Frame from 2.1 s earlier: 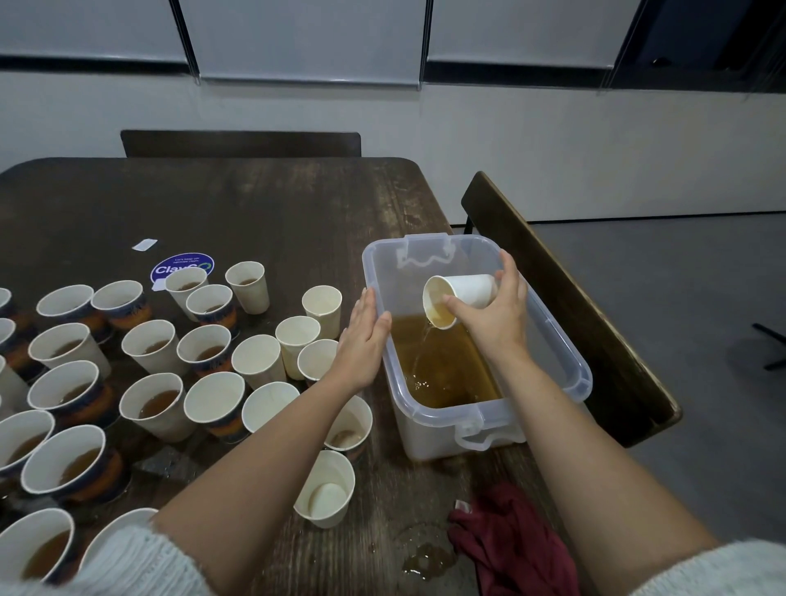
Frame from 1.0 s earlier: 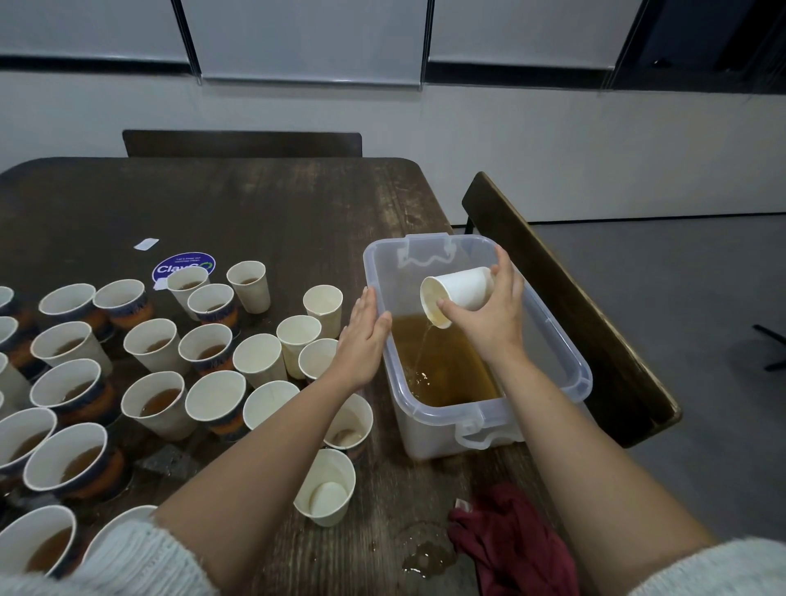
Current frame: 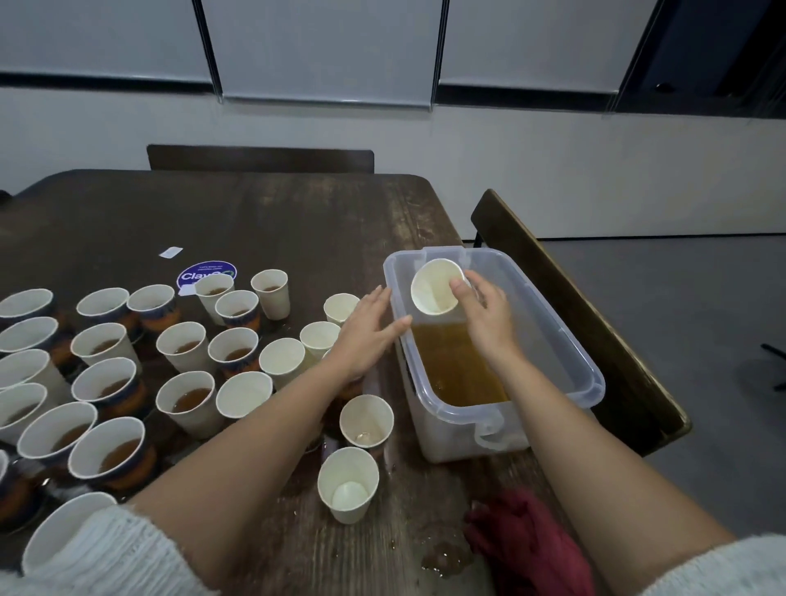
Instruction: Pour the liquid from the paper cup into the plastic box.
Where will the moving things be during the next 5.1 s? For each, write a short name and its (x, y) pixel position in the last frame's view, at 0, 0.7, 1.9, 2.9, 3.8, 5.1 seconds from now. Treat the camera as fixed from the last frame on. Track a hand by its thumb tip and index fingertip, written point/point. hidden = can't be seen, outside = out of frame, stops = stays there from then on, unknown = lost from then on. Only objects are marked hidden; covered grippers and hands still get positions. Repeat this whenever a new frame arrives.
white paper cup: (438, 288) (247, 437) (254, 455) stops
blue and orange paper cup: (64, 526) (64, 526) (112, 424) (474, 299) (476, 309) (482, 310)
left hand: (410, 314)/(391, 281) (213, 488)/(225, 409) (215, 401)/(259, 326) (426, 312)/(402, 286) (415, 316)/(394, 288) (414, 317)/(394, 288)
right hand: (452, 278)/(460, 266) (269, 403)/(266, 439) (223, 365)/(222, 398) (475, 298)/(487, 294) (465, 310)/(500, 282) (465, 315)/(507, 274)

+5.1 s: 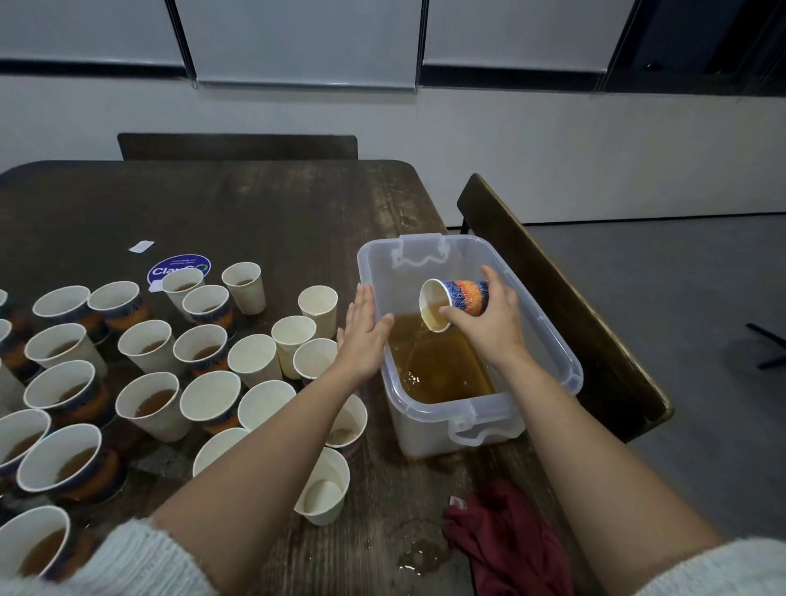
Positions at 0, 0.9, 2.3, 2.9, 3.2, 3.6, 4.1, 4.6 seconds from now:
blue and orange paper cup: (452, 301) (452, 301) (438, 296) (239, 258) (126, 385) (121, 479) (137, 499) (137, 481)
blue and orange paper cup: (7, 574) (7, 574) (7, 574) (7, 574) (7, 574) (7, 574) (16, 567) (24, 549)
left hand: (387, 309)/(367, 279) (386, 308)/(366, 279) (396, 306)/(369, 277) (255, 293)/(217, 240) (143, 418)/(121, 348) (113, 526)/(122, 437) outside/(97, 493) (49, 566)/(95, 478)
right hand: (440, 306)/(484, 262) (437, 307)/(483, 260) (433, 299)/(465, 266) (279, 238)/(256, 262) (170, 363)/(161, 379) (176, 452)/(157, 469) (178, 470)/(174, 470) (161, 444)/(177, 439)

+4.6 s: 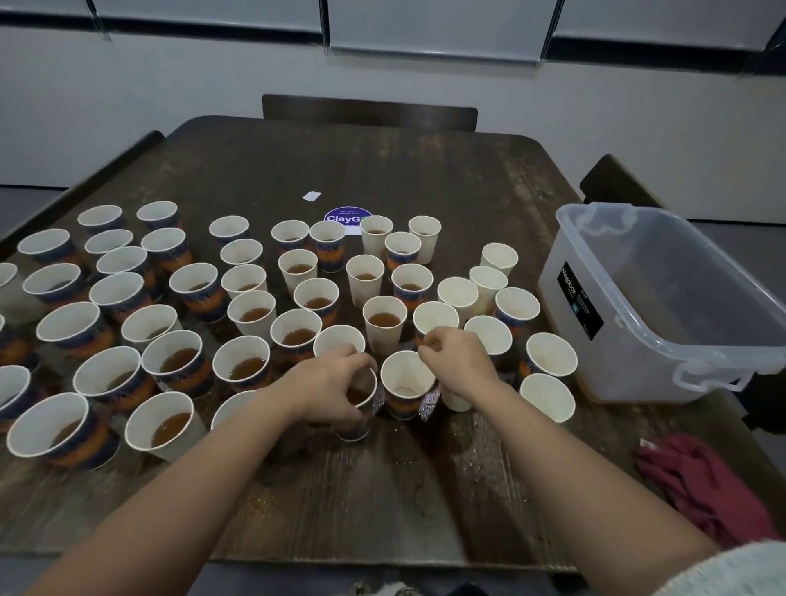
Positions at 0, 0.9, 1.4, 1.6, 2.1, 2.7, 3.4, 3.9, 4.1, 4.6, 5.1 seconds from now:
blue and orange paper cup: (356, 399) (577, 234) (685, 234) (676, 244) (667, 259) stops
left hand: (367, 417)/(379, 363) (588, 255)/(602, 182) (625, 253)/(604, 224) (606, 261)/(593, 235) (602, 261)/(597, 236) (613, 260)/(599, 238) stops
right hand: (425, 346)/(425, 347) (572, 232)/(554, 239) (684, 233)/(682, 234) (675, 246)/(687, 238) (659, 258)/(686, 245) (659, 260)/(693, 241) (659, 260)/(698, 238) (657, 261)/(699, 237) (657, 261)/(701, 234) (655, 262)/(700, 231) (650, 265)/(698, 231)

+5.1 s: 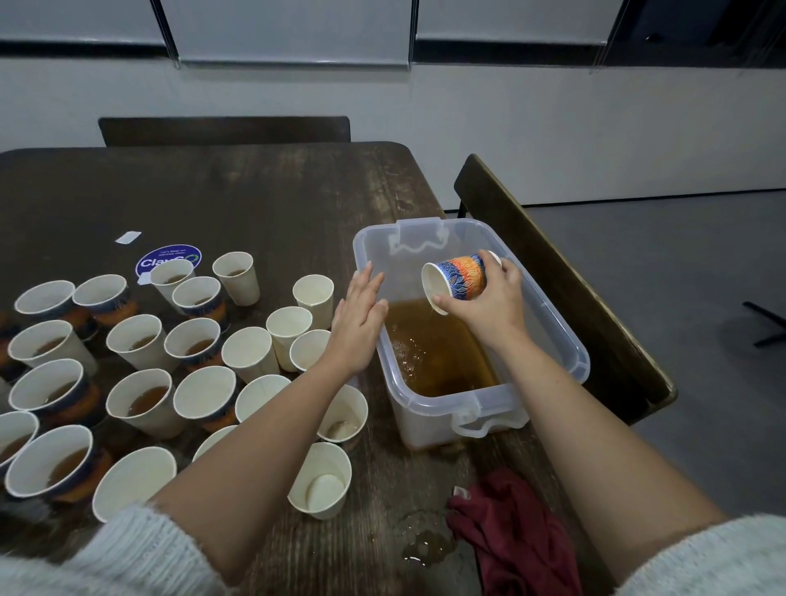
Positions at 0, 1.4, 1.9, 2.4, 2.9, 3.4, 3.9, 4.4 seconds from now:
blue and orange paper cup: (454, 281) (47, 451) (62, 541) (38, 558) (32, 544) stops
blue and orange paper cup: (57, 465) (57, 465) (57, 465) (67, 464) (33, 427) (185, 310) (392, 262) (432, 279)
left hand: (383, 296)/(383, 268) outside outside/(40, 496) outside/(9, 485) (43, 476)/(23, 399) (219, 349)/(193, 291) (413, 302)/(400, 242) (387, 298)/(378, 259)
right hand: (435, 292)/(482, 247) (50, 416)/(43, 442) (85, 436)/(94, 451) (110, 442)/(118, 434) (87, 392)/(84, 413) (197, 281)/(233, 314) (411, 243)/(401, 260) (442, 267)/(451, 267)

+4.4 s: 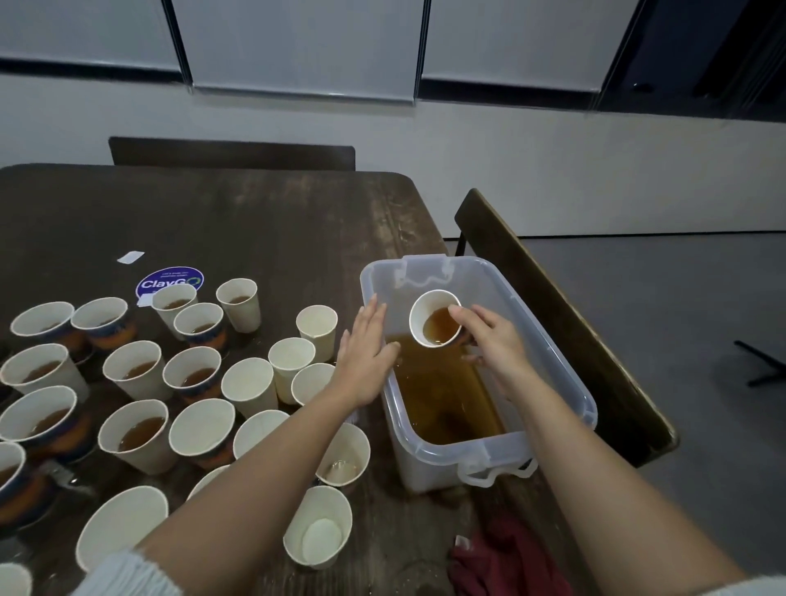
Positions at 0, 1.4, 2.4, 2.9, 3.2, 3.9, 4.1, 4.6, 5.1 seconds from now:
blue and orange paper cup: (440, 320) (457, 325) (460, 324) (460, 323) (459, 322) (450, 315) (418, 302) (97, 366) (24, 482)
left hand: (394, 336)/(386, 296) (397, 332)/(384, 297) (396, 333)/(384, 297) (395, 333)/(384, 298) (396, 333)/(385, 297) (401, 329)/(383, 296) (412, 326)/(377, 275) (120, 380)/(89, 291) outside/(65, 428)
right hand: (450, 308)/(457, 307) (449, 314)/(488, 295) (445, 319)/(487, 291) (446, 323)/(487, 289) (445, 325)/(485, 288) (447, 314)/(480, 292) (436, 291)/(430, 292) (139, 327)/(136, 349) (100, 399)/(108, 423)

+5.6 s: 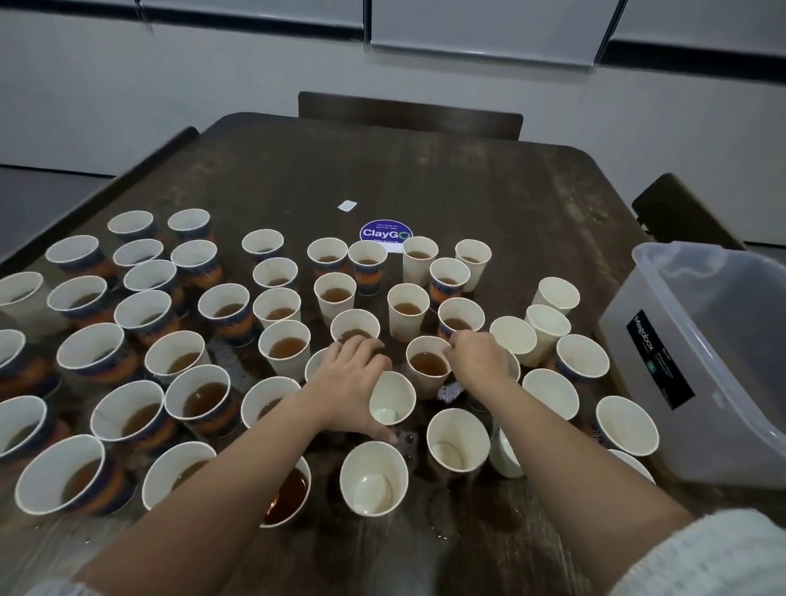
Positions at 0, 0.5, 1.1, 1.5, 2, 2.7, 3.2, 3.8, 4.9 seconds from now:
white paper cup: (429, 365) (435, 337) (597, 275) (745, 279) outside (778, 327) (777, 328) (785, 330) outside
left hand: (399, 441)/(389, 358) (435, 379)/(412, 313) (613, 313)/(583, 257) (754, 327)/(717, 259) (721, 322)/(692, 286) (715, 326)/(692, 297) stops
right hand: (448, 342)/(452, 344) (460, 314)/(464, 327) (632, 245)/(600, 279) (767, 270)/(724, 288) outside outside outside (784, 313)/outside (777, 313)/outside

